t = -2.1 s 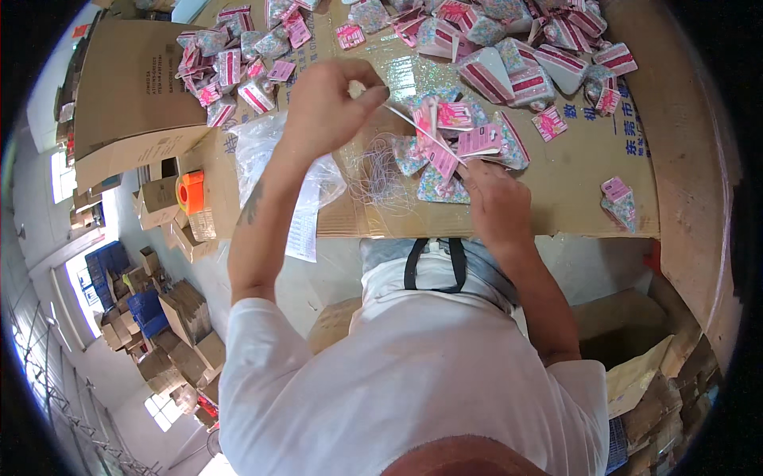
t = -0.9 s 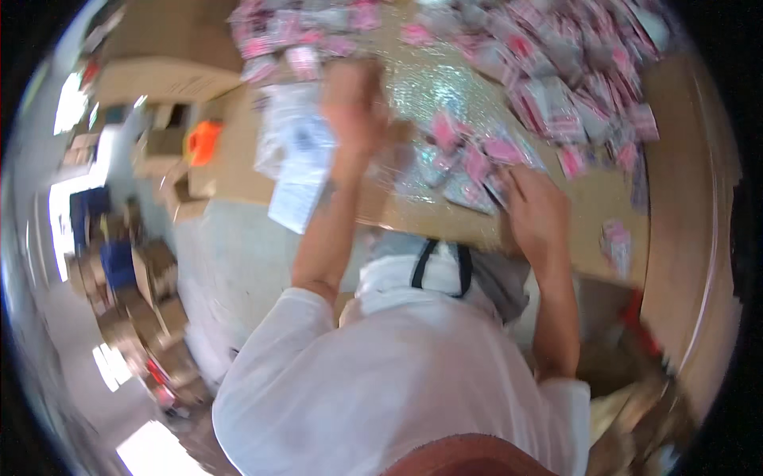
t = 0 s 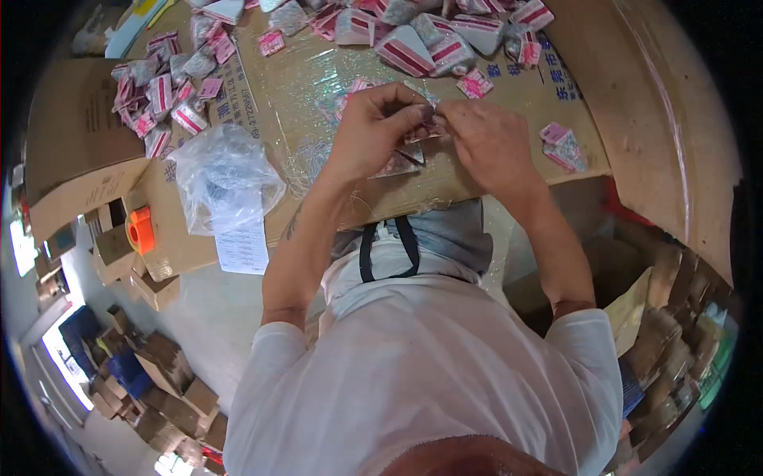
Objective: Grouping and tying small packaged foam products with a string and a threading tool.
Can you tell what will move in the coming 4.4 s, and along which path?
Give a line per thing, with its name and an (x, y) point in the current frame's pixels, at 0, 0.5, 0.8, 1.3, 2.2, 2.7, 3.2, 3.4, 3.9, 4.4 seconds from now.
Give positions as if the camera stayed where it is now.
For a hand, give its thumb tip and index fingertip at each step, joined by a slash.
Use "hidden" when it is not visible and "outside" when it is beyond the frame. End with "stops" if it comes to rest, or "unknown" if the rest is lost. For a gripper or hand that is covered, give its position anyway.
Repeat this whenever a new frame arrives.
bunch of packaged foam cakes with pink tags: (381, 129) (391, 136) (388, 136) (397, 140) (385, 139) (404, 133) (402, 133) (408, 132) stops
left hand: (424, 113)/(427, 110) (427, 122)/(427, 126) (422, 120)/(422, 126) (431, 118)/(435, 120) (443, 145)/(437, 152) (428, 125)/(428, 124) (414, 112)/(420, 110) (413, 124)/(414, 110) (415, 128)/(413, 119) (415, 119)/(420, 104)
right hand: (457, 128)/(444, 109) (449, 137)/(440, 112) (449, 137)/(446, 112) (460, 133)/(452, 119) (457, 152)/(439, 129) (457, 116)/(461, 111) (430, 156)/(432, 147) (437, 147)/(435, 136) (470, 118)/(474, 104) (430, 144)/(429, 129)

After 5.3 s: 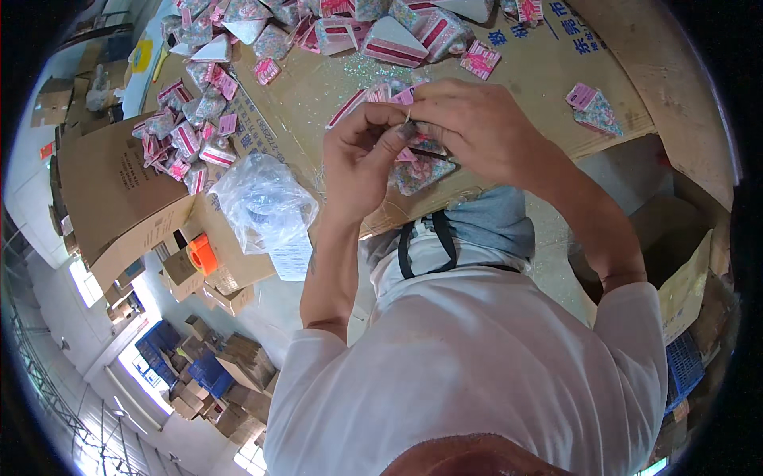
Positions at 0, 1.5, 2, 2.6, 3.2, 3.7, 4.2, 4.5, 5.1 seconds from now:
left hand: (409, 131)/(406, 124) (392, 108)/(405, 116) (385, 116)/(405, 121) (394, 114)/(402, 115) (416, 130)/(417, 131) (400, 137)/(402, 135) (389, 111)/(393, 109) (385, 108)/(393, 109) (411, 127)/(409, 114)
right hand: (433, 131)/(413, 111) (418, 133)/(407, 106) (426, 135)/(407, 110) (428, 130)/(430, 122) (466, 68)/(453, 68) (478, 78)/(478, 69) (438, 95)/(440, 80) (450, 96)/(449, 79) (438, 125)/(432, 108)

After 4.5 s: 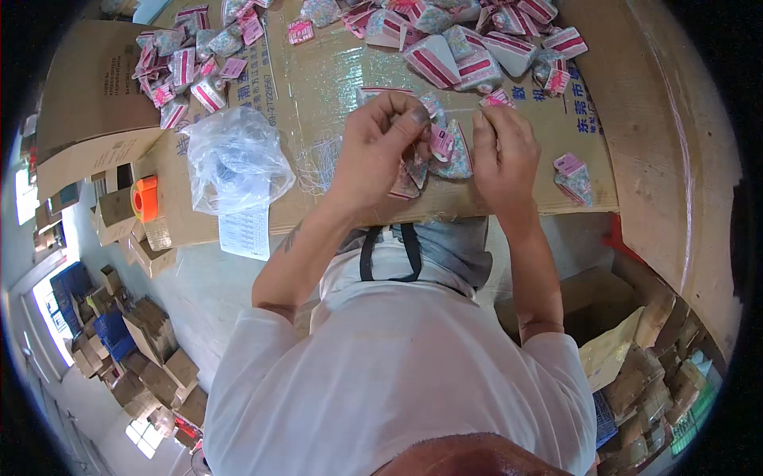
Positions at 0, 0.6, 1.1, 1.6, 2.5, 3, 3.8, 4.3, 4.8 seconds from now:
left hand: (420, 110)/(424, 114) (434, 135)/(437, 124) (428, 143)/(430, 134) (429, 135)/(436, 125) (434, 117)/(439, 125) (428, 120)/(420, 105) unknown
right hand: (474, 123)/(478, 109) (462, 142)/(461, 126) (451, 148)/(445, 129) (456, 152)/(455, 134) (459, 149)/(453, 117) (476, 139)/(479, 126) (503, 175)/(504, 171) (478, 170)/(481, 168) (469, 162)/(472, 155)

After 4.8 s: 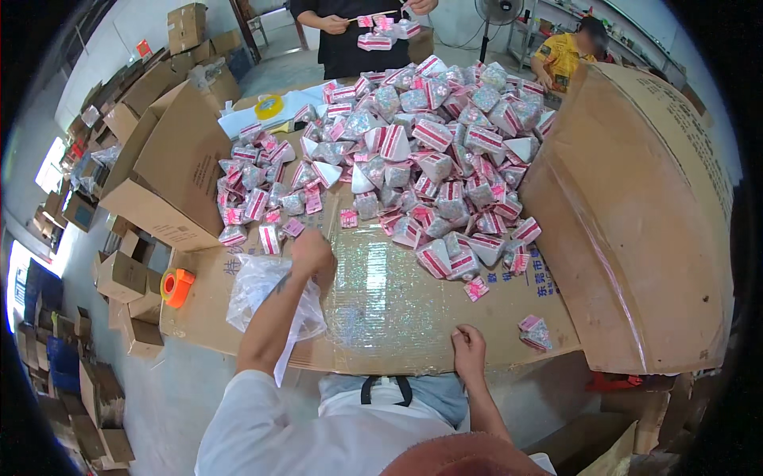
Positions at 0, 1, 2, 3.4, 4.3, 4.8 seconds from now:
thin white threading tool: (330, 226) (474, 307) (442, 309) (436, 323) (420, 317) (433, 306)
thin clear string: hidden hidden hidden (348, 320) (389, 320) (395, 321)
left hand: (323, 242)/(319, 243) (353, 312)/(352, 305) (339, 309)/(337, 303) (360, 298)/(361, 292) (390, 297)/(392, 284) (392, 303)/(390, 289)
right hand: (455, 333)/(457, 329) (475, 294)/(470, 285) (442, 315)/(438, 311) (432, 334)/(428, 327) (419, 325)/(414, 316) (431, 318)/(425, 311)

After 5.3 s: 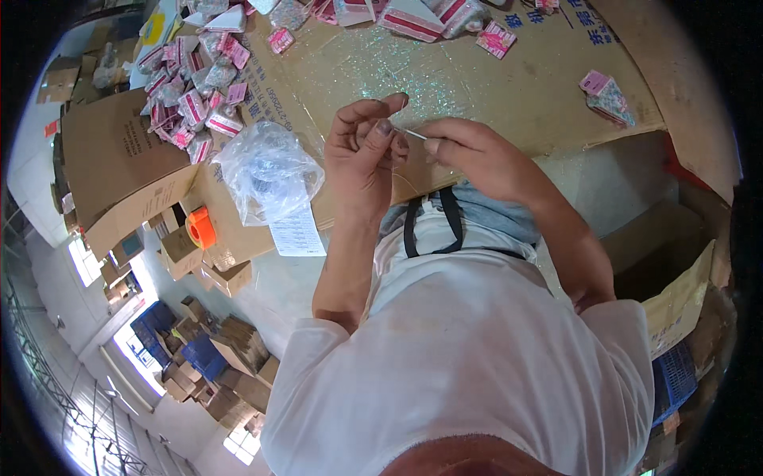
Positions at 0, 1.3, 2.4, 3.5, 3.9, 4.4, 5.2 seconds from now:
thin white threading tool: (422, 137) (431, 151) (434, 118) (393, 73) (375, 75) (495, 59) (498, 71)
thin clear string: (396, 131) (400, 155) (377, 106) (405, 114) (392, 101) hidden hidden
packaged foam cake slice with pink tag: (411, 19) (411, 19) (411, 19) (411, 19) (411, 19) (423, 4) (355, 71)
left hand: (380, 123)/(373, 105) (400, 154)/(404, 136) (370, 105)/(366, 95) (373, 102)/(384, 98) (376, 101)/(391, 97) (415, 26)/(427, 8) (361, 73)/(341, 60)
right hand: (435, 146)/(428, 140) (448, 161)/(441, 153) (490, 156)/(486, 139) (426, 119)/(422, 106) (404, 123)/(404, 113) (501, 101)/(499, 97) (508, 109)/(504, 107)

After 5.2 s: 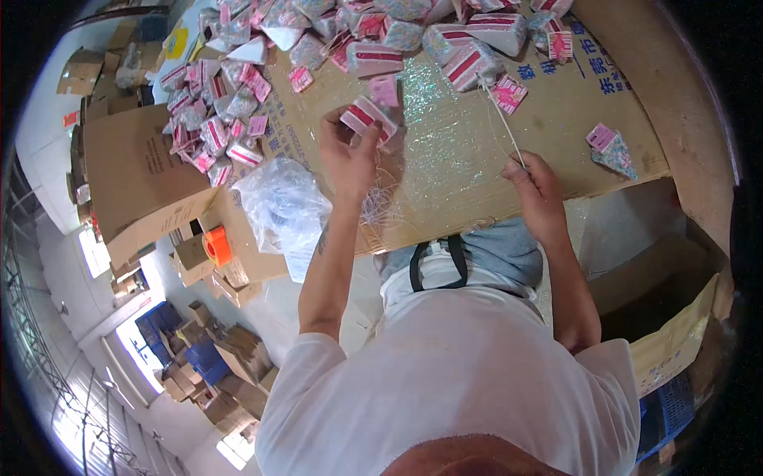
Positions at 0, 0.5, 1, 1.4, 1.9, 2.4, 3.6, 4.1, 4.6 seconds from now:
thin white threading tool: (504, 124) (471, 143) (474, 147) (460, 147) (419, 150) (429, 129) (403, 131) (430, 129) (418, 126)
packaged foam cake slice with pink tag: (368, 120) (355, 138) (363, 141) (355, 148) (389, 150) (414, 152) (450, 138) (459, 139) (453, 144)
packaged foam cake slice with pink tag: hidden hidden hidden hidden hidden hidden (375, 98) (435, 135) (460, 117)
packaged foam cake slice with pink tag: (374, 59) (374, 59) (374, 59) (374, 59) (374, 59) (374, 59) hidden (376, 94) (285, 88)
left hand: (374, 124)/(355, 109) (348, 136)/(328, 109) (379, 112)/(370, 106) (359, 112)/(358, 108) (365, 137)/(367, 134) (333, 51)/(330, 48) (341, 129)/(340, 129) (370, 111)/(355, 86) (258, 102)/(304, 70)
right hand: (511, 164)/(508, 160) (489, 185)/(487, 180) (489, 188)/(487, 183) (479, 186)/(477, 180) (451, 182)/(451, 173) (439, 160)/(432, 152) (440, 167)/(440, 156) (445, 174)/(441, 170) (445, 170)/(444, 165)

